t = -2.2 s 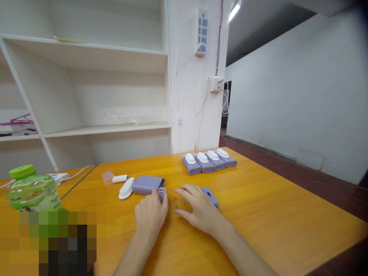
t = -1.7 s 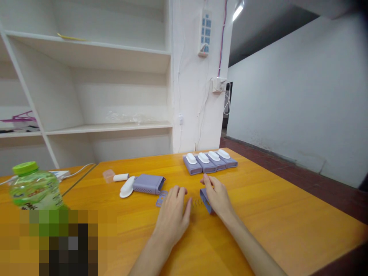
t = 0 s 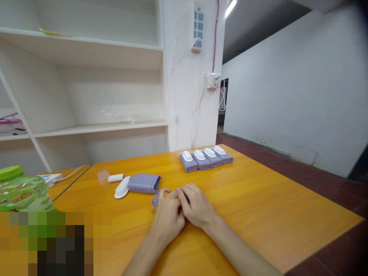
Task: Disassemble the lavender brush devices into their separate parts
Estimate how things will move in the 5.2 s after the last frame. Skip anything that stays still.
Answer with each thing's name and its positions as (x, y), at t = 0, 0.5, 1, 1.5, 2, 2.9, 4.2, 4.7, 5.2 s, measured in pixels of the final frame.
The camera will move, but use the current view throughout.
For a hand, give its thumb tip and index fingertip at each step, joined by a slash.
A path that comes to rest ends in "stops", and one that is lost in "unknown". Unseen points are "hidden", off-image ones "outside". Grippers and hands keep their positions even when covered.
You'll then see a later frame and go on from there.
lavender brush device with white bristles: (188, 161) (188, 161) (188, 161) (188, 161) (186, 159) (185, 184) (188, 191) (190, 185) (189, 186)
lavender end cap with hole: (186, 199) (193, 197) (183, 184) (163, 179) (160, 180) (142, 180) stops
lavender slotted plate: (155, 201) (154, 199) (155, 200) (140, 201) (127, 203) stops
hollow lavender housing: (144, 183) (144, 183) (144, 183) (144, 183) (144, 183) (126, 180) stops
translucent pink cover: hidden hidden hidden hidden hidden (173, 186) (177, 198) (161, 193) (148, 188)
left hand: (183, 206)/(193, 206) (182, 200)/(187, 190) (182, 198)/(188, 198) (158, 192)/(170, 188) (175, 198)/(179, 189) (164, 183)/(161, 190) (190, 209)/(186, 186) (157, 192)/(160, 179) (179, 198)/(178, 179)
right hand: (179, 191)/(180, 201) (194, 175)/(188, 180) (206, 171)/(196, 173) (193, 179)/(189, 173) (186, 169)/(188, 156) (187, 172)/(190, 175) (187, 171)/(190, 180) (193, 168)/(195, 177) (190, 166)/(193, 178)

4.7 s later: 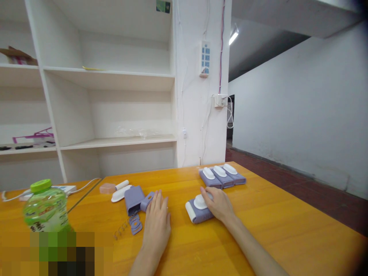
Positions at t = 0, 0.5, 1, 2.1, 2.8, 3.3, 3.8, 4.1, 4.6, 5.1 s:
lavender brush device with white bristles: (201, 209) (199, 209) (201, 215) (201, 215) (197, 213) (192, 203) stops
translucent pink cover: (173, 216) (160, 210) stops
small white roller: (190, 212) (187, 214) (189, 220) (190, 220) (185, 218) (187, 211) (181, 210) stops
left hand: (166, 214)/(169, 199) (189, 223)/(188, 201) (189, 236)/(194, 208) (188, 235)/(195, 209) (188, 210)/(188, 213) (179, 215)/(185, 201) (186, 216)/(186, 204) (185, 214)/(185, 218) (186, 214)/(185, 213) (184, 212)/(184, 217)
right hand: (203, 188)/(205, 198) (200, 187)/(204, 200) (200, 187)/(203, 201) (201, 187)/(204, 201) (203, 187)/(202, 196) (186, 202)/(187, 199) (185, 209)/(181, 203) (185, 206)/(184, 197) (185, 204)/(189, 197) (183, 205)/(190, 201)

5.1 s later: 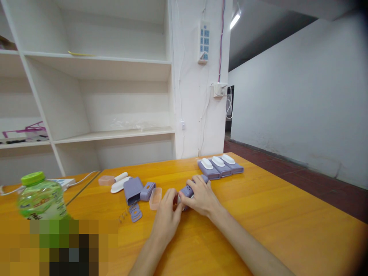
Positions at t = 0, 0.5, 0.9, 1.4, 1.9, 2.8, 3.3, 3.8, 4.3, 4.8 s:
lavender brush device with white bristles: (191, 189) (190, 190) (196, 194) (194, 193) (191, 200) (184, 189) (185, 189) (185, 191) stops
small white roller: (179, 199) (177, 200) (180, 199) (164, 187) (159, 187) stops
left hand: (182, 200)/(182, 205) (182, 202)/(183, 203) (184, 199)/(184, 201) (165, 196)/(168, 183) (188, 212)/(186, 192) (184, 197)/(174, 190) (185, 198)/(174, 189) (184, 198)/(174, 190) (179, 195)/(172, 189) (176, 192)/(174, 192)
right hand: (181, 193)/(188, 190) (184, 185)/(190, 189) (196, 176)/(197, 185) (196, 178)/(199, 186) (191, 181)/(193, 189) (179, 195)/(193, 172) (183, 193)/(192, 172) (190, 186)/(192, 176) (192, 185)/(193, 174) (186, 196)/(189, 184)

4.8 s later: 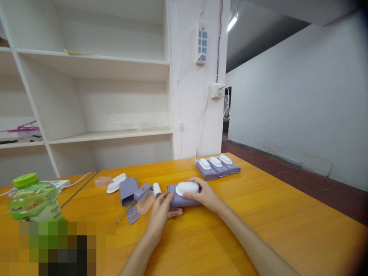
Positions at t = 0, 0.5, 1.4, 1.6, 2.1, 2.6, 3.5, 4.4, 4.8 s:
lavender brush device with white bristles: (185, 193) (185, 197) (177, 191) (177, 191) (172, 189) (171, 191) (170, 190) (170, 190) (176, 186)
left hand: (174, 193)/(172, 193) (177, 197)/(173, 195) (173, 199)/(177, 192) (174, 196)/(177, 195) (178, 195)/(162, 181) (179, 197)/(165, 188) (177, 197)/(164, 192) (177, 196)/(164, 191) (165, 191)/(160, 185)
right hand: (184, 196)/(187, 184) (191, 213)/(190, 187) (183, 201)/(182, 181) (182, 199)/(182, 180) (183, 195)/(175, 180) (181, 195)/(174, 181) (180, 197)/(174, 183) (181, 196)/(174, 182) (184, 194)/(182, 176)

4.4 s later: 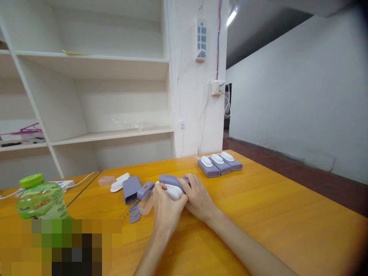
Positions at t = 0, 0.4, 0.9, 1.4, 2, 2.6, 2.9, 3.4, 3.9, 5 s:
lavender brush device with white bristles: (174, 187) (179, 183) (176, 190) (180, 195) (180, 192) (178, 189) (176, 190) (177, 191) (177, 192) (173, 192)
left hand: (180, 194)/(167, 189) (168, 189)/(163, 182) (167, 180)/(160, 178) (172, 182)/(165, 182) (169, 180)/(164, 179) (167, 179)/(161, 177) (167, 180)/(159, 179) (170, 182)/(160, 178) (170, 182)/(161, 179) (154, 178)/(158, 180)
right hand: (184, 193)/(177, 180) (187, 191)/(185, 173) (180, 209)/(181, 177) (222, 167)/(190, 171) (224, 172)/(192, 171) (203, 178)/(191, 173) (193, 185)/(189, 179) (191, 188)/(188, 181) (191, 191)/(188, 184) (189, 190)/(196, 184)

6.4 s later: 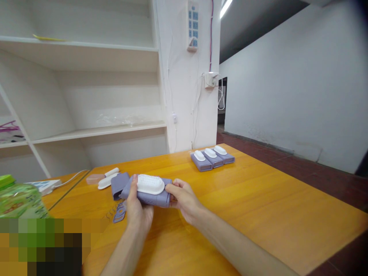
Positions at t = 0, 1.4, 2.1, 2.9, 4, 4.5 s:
lavender brush device with white bristles: (151, 190) (142, 188) (149, 190) (151, 192) (151, 187) (176, 188)
left hand: (138, 176)/(141, 173) (129, 174)/(140, 170) (136, 175)/(147, 173) (136, 176)/(146, 173) (138, 174)/(148, 171) (163, 185)/(164, 171)
right hand: (165, 187)/(175, 188) (160, 191)/(158, 195) (164, 191)/(156, 186) (163, 191)/(158, 192) (170, 186)/(163, 188) (185, 172)/(180, 178)

